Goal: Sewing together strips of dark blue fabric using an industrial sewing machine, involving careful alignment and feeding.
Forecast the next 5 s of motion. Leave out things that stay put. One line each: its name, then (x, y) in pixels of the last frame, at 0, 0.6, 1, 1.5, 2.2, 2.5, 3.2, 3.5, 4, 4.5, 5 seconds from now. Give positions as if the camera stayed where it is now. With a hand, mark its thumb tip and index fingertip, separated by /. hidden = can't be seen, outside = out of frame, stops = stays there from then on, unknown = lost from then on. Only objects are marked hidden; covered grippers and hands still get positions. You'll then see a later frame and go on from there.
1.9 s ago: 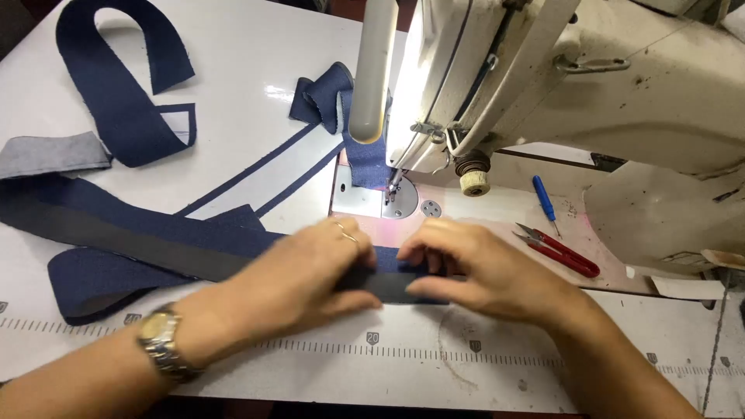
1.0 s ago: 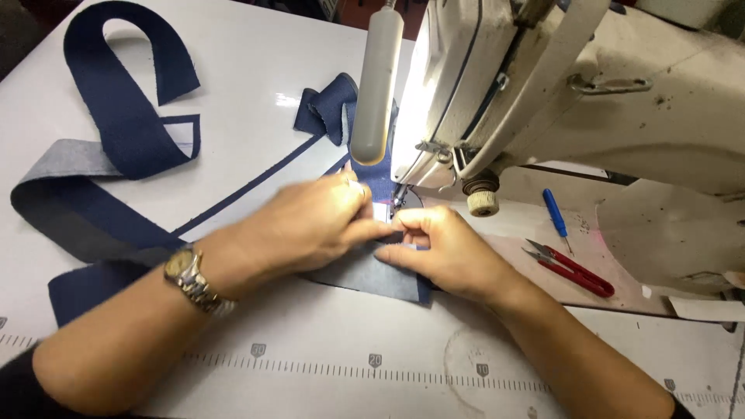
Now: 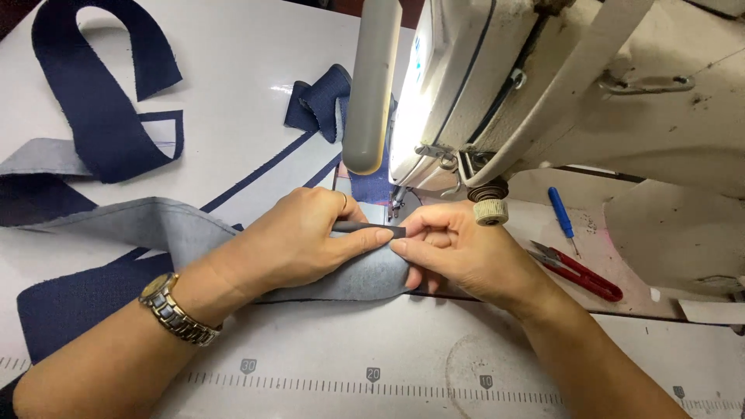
navy fabric strip with wide dark binding: (169, 221) (169, 239) (170, 253) (169, 255) (131, 246) (139, 249) (118, 248) (153, 238) (181, 265) (192, 255) (203, 260)
left hand: (385, 232)/(362, 246) (382, 237)/(387, 225) (393, 226)/(383, 249) (387, 242)/(376, 254) (367, 248)/(321, 264) (359, 237)/(372, 248) (356, 241)/(362, 221) (337, 284)/(332, 306) (384, 337)/(381, 343) (389, 341)/(406, 285) (395, 318)/(414, 282)
right hand: (396, 256)/(390, 256) (405, 245)/(403, 230) (413, 243)/(403, 236) (426, 233)/(408, 232) (411, 249)/(405, 255) (410, 254)/(403, 259) (393, 258)/(384, 253) (368, 247)/(365, 248) (399, 252)/(394, 253) (440, 248)/(408, 231) (430, 255)/(406, 249)

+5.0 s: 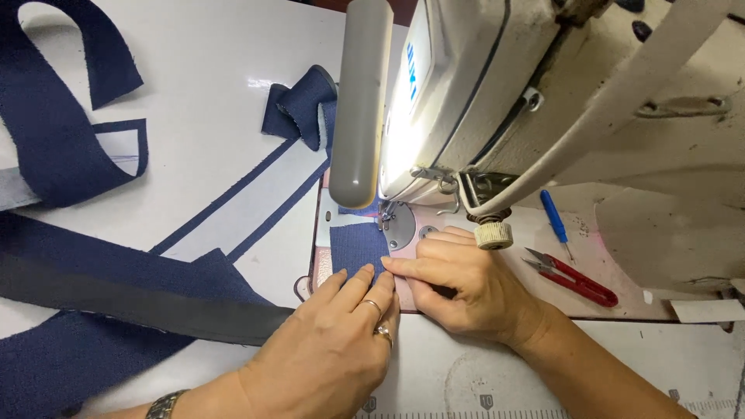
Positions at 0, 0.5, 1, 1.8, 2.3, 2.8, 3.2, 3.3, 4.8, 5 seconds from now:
navy fabric strip with wide dark binding: (157, 291) (158, 295) (159, 293) (162, 291) (166, 289) (176, 283) (181, 283) (183, 283) (131, 250) (131, 250)
navy strip with gray backing and narrow bound edge: (310, 105) (310, 105) (310, 105) (310, 105) (310, 105) (310, 105) (310, 105) (310, 105) (307, 93) (305, 90)
red thread snips: (575, 280) (575, 280) (575, 280) (575, 280) (575, 280) (575, 280) (575, 280) (575, 280) (466, 211) (466, 211)
left hand: (377, 338)/(396, 298) (382, 340)/(398, 303) (377, 334)/(397, 299) (377, 317)/(395, 284) (376, 313)/(394, 282) (371, 292)/(380, 282) (372, 285)/(380, 277) (373, 286)/(381, 275) (351, 149)/(348, 142) (351, 148)/(349, 141)
right hand: (412, 271)/(385, 265) (411, 274)/(387, 270) (416, 265)/(390, 264) (413, 265)/(388, 256) (414, 260)/(387, 251) (433, 237)/(405, 229) (418, 256)/(388, 245) (418, 255)/(388, 243) (455, 216)/(454, 207) (429, 194)/(434, 178)

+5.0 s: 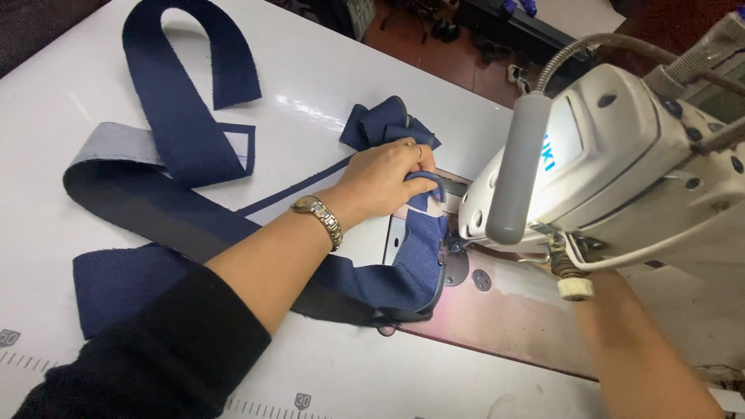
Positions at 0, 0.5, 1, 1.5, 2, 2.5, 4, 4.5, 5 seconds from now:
navy fabric strip with wide dark binding: (215, 233) (215, 233) (235, 239) (223, 233) (226, 232) (238, 237) (244, 236) (255, 243) (284, 279)
navy strip with gray backing and narrow bound edge: (390, 126) (378, 107) (283, 97) stops
red thread snips: (521, 257) (519, 255) (589, 287) stops
left hand: (431, 183)/(429, 176) (379, 57)/(379, 45) (386, 321)/(374, 309) (421, 277)/(414, 247) (414, 258)/(416, 242) (430, 269)/(419, 261) (433, 247)/(421, 238) (441, 281)/(450, 274) (446, 332)/(430, 354)
right hand: (490, 235)/(491, 223) (519, 258)/(526, 237) (464, 291)/(438, 274) (452, 288)/(450, 265) (457, 273)/(438, 259) (459, 265)/(435, 252) (456, 266)/(439, 262) (458, 282)/(452, 269) (471, 328)/(464, 336)

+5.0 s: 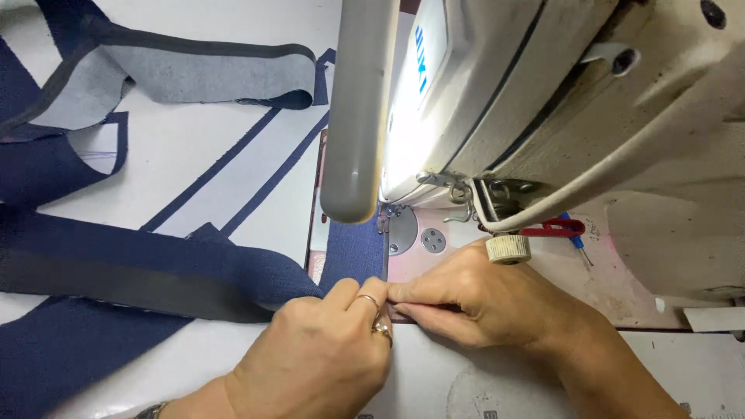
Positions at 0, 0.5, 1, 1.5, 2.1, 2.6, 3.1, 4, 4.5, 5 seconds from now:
navy fabric strip with wide dark binding: (209, 279) (212, 276) (137, 258) (135, 266) (150, 259) (155, 264) (167, 255) (145, 253) (144, 256) (243, 282)
left hand: (378, 314)/(367, 340) (359, 293)/(368, 294) (348, 316)/(340, 230) (316, 295)/(312, 263) (313, 276)/(329, 275) (368, 276)/(347, 264) (355, 258)/(362, 241) (343, 243)/(364, 242) (350, 242)/(355, 242) (377, 320)/(364, 347)
right hand: (400, 307)/(398, 315) (403, 282)/(377, 265) (405, 266)/(381, 249) (382, 289)/(371, 268) (393, 261)/(383, 257) (390, 253)/(390, 257) (409, 236)/(380, 230) (386, 239)/(377, 239) (385, 245)/(375, 242) (402, 317)/(395, 317)

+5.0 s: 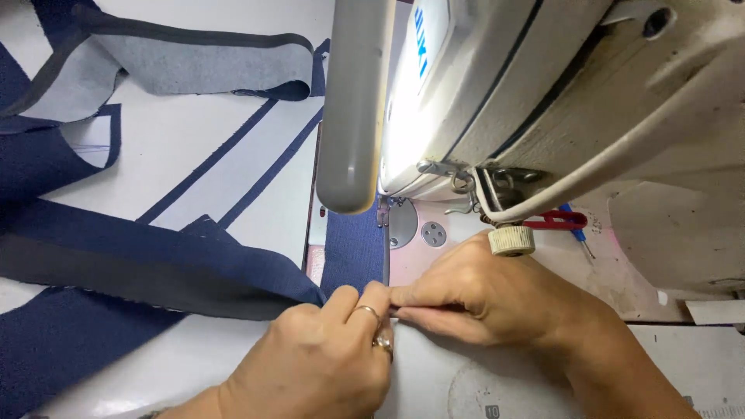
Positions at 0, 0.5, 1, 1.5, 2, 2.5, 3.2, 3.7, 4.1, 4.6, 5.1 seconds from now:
navy fabric strip with wide dark binding: (239, 279) (242, 281) (234, 265) (163, 259) (128, 257) (132, 264) (178, 256) (175, 249) (163, 246) (241, 262) (269, 272)
left hand: (376, 317)/(363, 344) (373, 301)/(357, 333) (354, 275)/(364, 280) (314, 283)/(312, 236) (313, 301)/(295, 264) (308, 276)/(312, 269) (349, 253)/(354, 246) (338, 239)/(366, 234) (376, 220)/(349, 240) (370, 299)/(365, 315) (372, 302)/(359, 319)
right hand: (400, 314)/(394, 314) (393, 297)/(381, 302) (400, 264)/(377, 247) (387, 295)/(373, 253) (375, 281)/(367, 271) (389, 242)/(373, 242) (398, 230)/(380, 214) (380, 232)/(361, 225) (380, 232)/(367, 224) (392, 295)/(418, 302) (393, 296)/(376, 293)

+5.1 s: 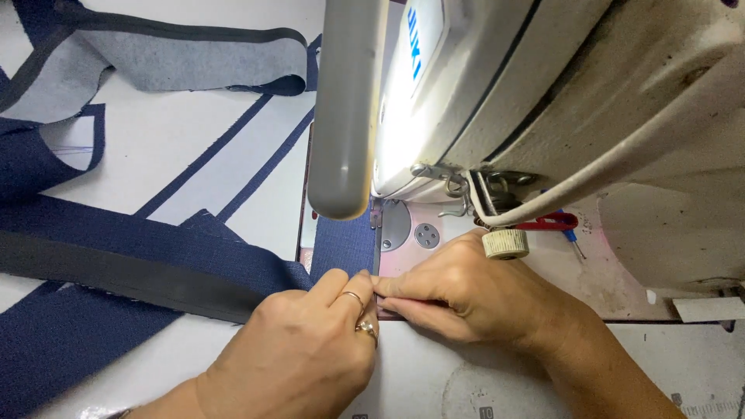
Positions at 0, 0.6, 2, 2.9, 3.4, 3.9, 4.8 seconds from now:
navy fabric strip with wide dark binding: (262, 279) (257, 256) (140, 275) (190, 266) (176, 259) (170, 253) (285, 290)
left hand: (368, 309)/(354, 326) (355, 278)/(371, 252) (318, 287)/(300, 281) (342, 262)/(334, 268) (329, 246)/(362, 233) (371, 232)/(346, 238) (366, 318)/(366, 321)
right hand: (388, 303)/(371, 300) (395, 267)/(367, 249) (372, 265)/(362, 257) (382, 254)/(371, 242) (374, 237)/(351, 232) (374, 236)/(358, 238) (393, 308)/(421, 318)

